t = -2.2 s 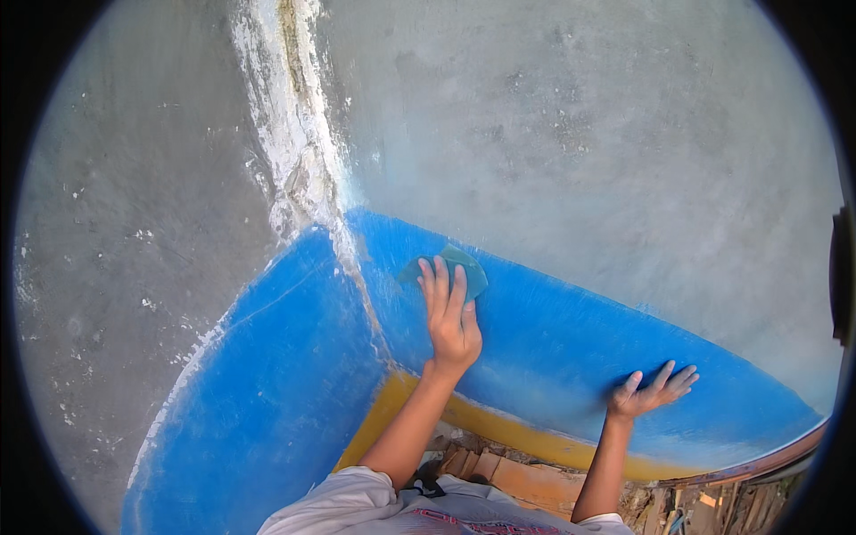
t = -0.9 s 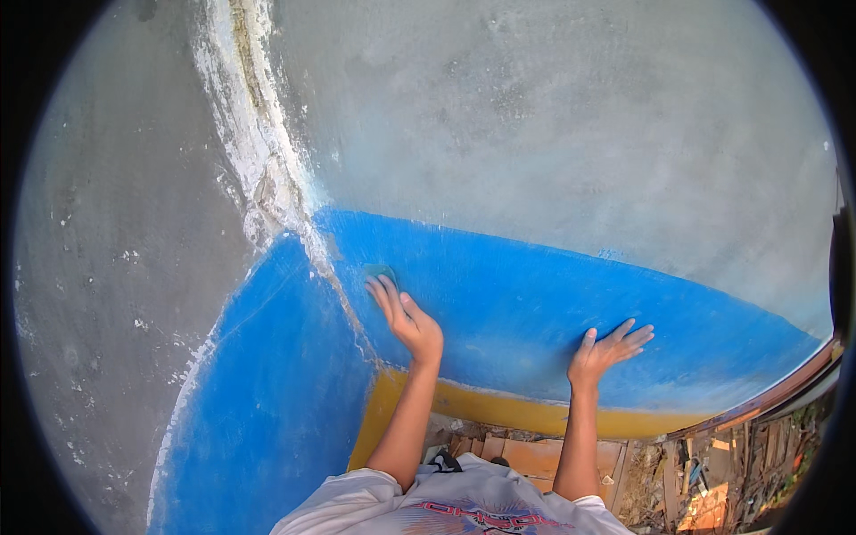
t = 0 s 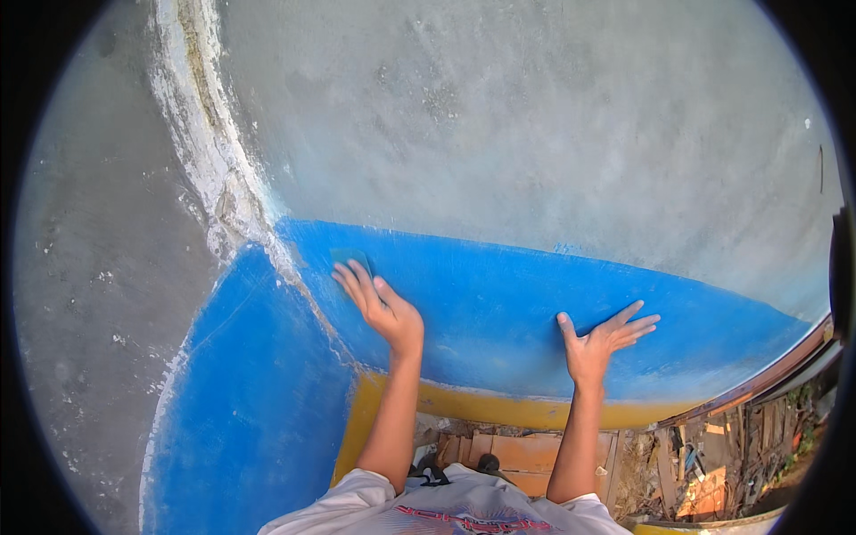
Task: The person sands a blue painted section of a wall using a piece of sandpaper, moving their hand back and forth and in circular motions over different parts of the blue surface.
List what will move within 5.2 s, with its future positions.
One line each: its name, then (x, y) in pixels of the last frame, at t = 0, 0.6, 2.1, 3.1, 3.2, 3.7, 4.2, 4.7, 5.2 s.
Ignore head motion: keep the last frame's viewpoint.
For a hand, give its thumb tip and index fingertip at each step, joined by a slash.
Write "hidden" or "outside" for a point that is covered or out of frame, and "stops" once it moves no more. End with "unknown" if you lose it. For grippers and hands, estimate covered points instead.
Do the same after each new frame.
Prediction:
teal sandpaper sheet: (352, 265) (480, 272) (338, 296) (361, 256) (385, 297) (392, 322) (407, 324) (406, 293) (439, 268)
left hand: (395, 276)/(368, 255) (475, 298)/(465, 267) (364, 299)/(350, 285) (377, 283)/(357, 265) (392, 309)/(375, 290) (404, 329)/(388, 310) (428, 335)/(417, 315) (437, 316)/(423, 292) (476, 301)/(464, 269)

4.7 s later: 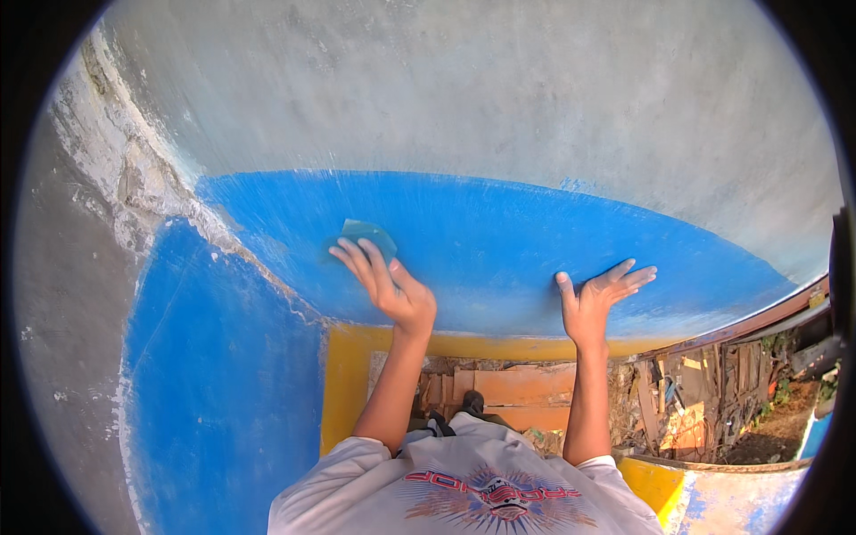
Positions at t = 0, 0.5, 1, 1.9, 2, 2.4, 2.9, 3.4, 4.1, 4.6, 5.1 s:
teal sandpaper sheet: (364, 242) (400, 210) (498, 240) (461, 247) (404, 271) (351, 250) (284, 231) (280, 193) (432, 239) (366, 146) (506, 155)
left hand: (404, 266)/(383, 239) (449, 247)/(432, 209) (491, 267)/(474, 232) (462, 262)/(462, 228) (425, 277)/(416, 251) (368, 257)/(349, 227) (330, 240)/(303, 218) (328, 212)/(307, 183) (444, 253)/(447, 225) (436, 189)/(421, 147) (534, 220)/(551, 184)
right hand: (556, 274)/(638, 260) (553, 273)/(633, 258) (552, 273)/(626, 256) (559, 274)/(627, 258) (560, 274)/(627, 259) (563, 274)/(629, 258) (559, 274)/(625, 260) (552, 277)/(617, 262) (548, 279)/(615, 264) (544, 280)/(610, 268) (538, 282)/(605, 266)

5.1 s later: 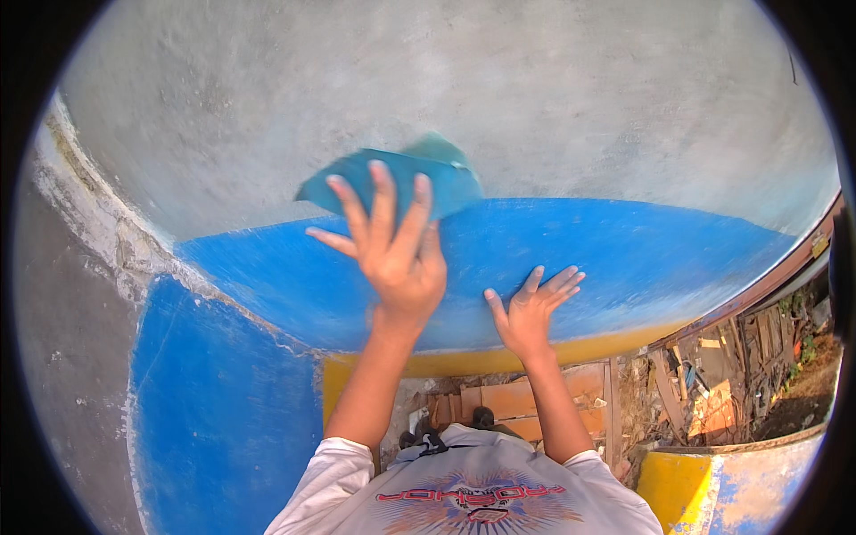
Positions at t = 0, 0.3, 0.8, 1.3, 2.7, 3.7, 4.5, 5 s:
teal sandpaper sheet: (392, 183) (377, 186) (419, 188) (552, 256) (541, 243) (312, 212) (397, 235) (298, 248)
left hand: (435, 236)/(437, 199) (429, 224)/(423, 189) (449, 223)/(449, 190) (540, 266)/(563, 244) (544, 262)/(562, 238) (387, 225)/(363, 196) (416, 256)/(409, 234) (349, 262)/(332, 239)
right hand: (485, 292)/(542, 265) (499, 303)/(537, 265) (604, 258)/(651, 231) (609, 260)/(649, 235) (605, 264)/(643, 239) (612, 263)/(645, 241) (615, 261)/(648, 240) unknown

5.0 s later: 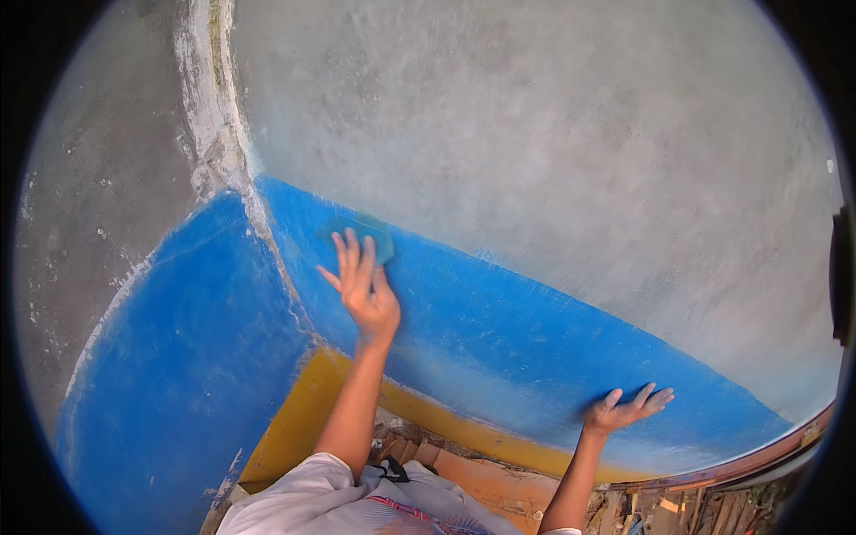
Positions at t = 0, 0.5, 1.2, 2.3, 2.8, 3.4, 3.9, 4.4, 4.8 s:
teal sandpaper sheet: (361, 241) (310, 208) (345, 264) (344, 276) (355, 281) (302, 246) (303, 232) (357, 253) (383, 272)
left hand: (396, 276)/(393, 250) (353, 242)/(338, 215) (359, 275)/(355, 252) (348, 288)/(344, 268) (360, 290)/(356, 269) (326, 266)/(319, 247) (326, 258)/(320, 238) (360, 275)/(358, 250) (382, 292)/(385, 270)

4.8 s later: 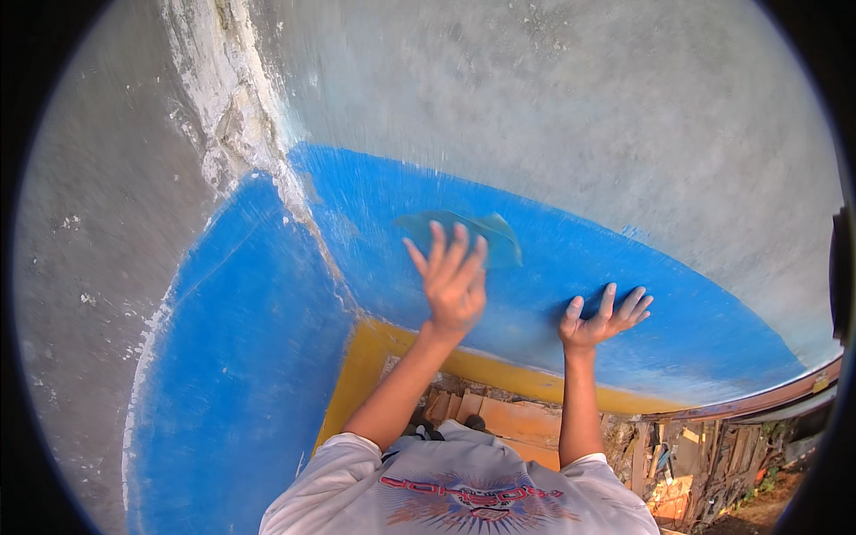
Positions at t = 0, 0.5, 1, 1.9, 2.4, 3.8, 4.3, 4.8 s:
teal sandpaper sheet: (463, 239) (506, 274) (469, 279) (475, 256) (472, 210) (367, 243) (374, 236) (348, 220)
left hand: (463, 262)/(467, 238) (493, 285)/(502, 263) (483, 294)/(487, 271) (495, 285)/(499, 261) (500, 249)/(502, 222) (404, 253)/(395, 231) (405, 248)/(395, 228) (385, 238)/(374, 218)
right hand: (580, 298)/(613, 281) (576, 299)/(608, 281) (576, 300)/(607, 283) (570, 303)/(586, 282) (576, 305)/(602, 278) (576, 290)/(618, 277) unknown

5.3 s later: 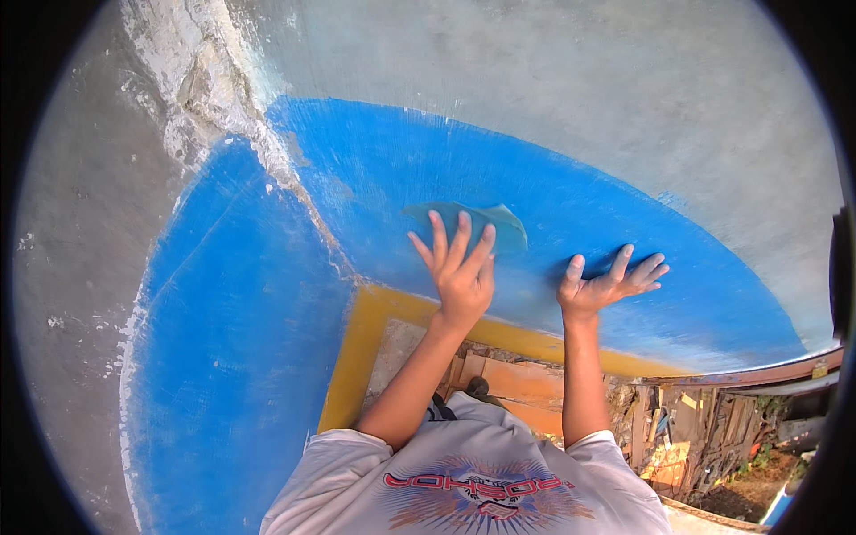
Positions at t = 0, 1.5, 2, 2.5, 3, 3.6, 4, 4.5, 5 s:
teal sandpaper sheet: (471, 229) (526, 200) (579, 268) (573, 258) (668, 229) (634, 298) (642, 294) (613, 300) (645, 289)
left hand: (474, 247)/(474, 222) (534, 230)/(554, 206) (575, 289)/(598, 275) (575, 280)/(586, 257) (660, 265)/(680, 242) (629, 318)/(648, 305) (631, 309)/(654, 301) (607, 314)/(630, 306) (642, 307)/(661, 298)
right hand: (577, 256)/(632, 242) (659, 300)/(697, 298) unknown

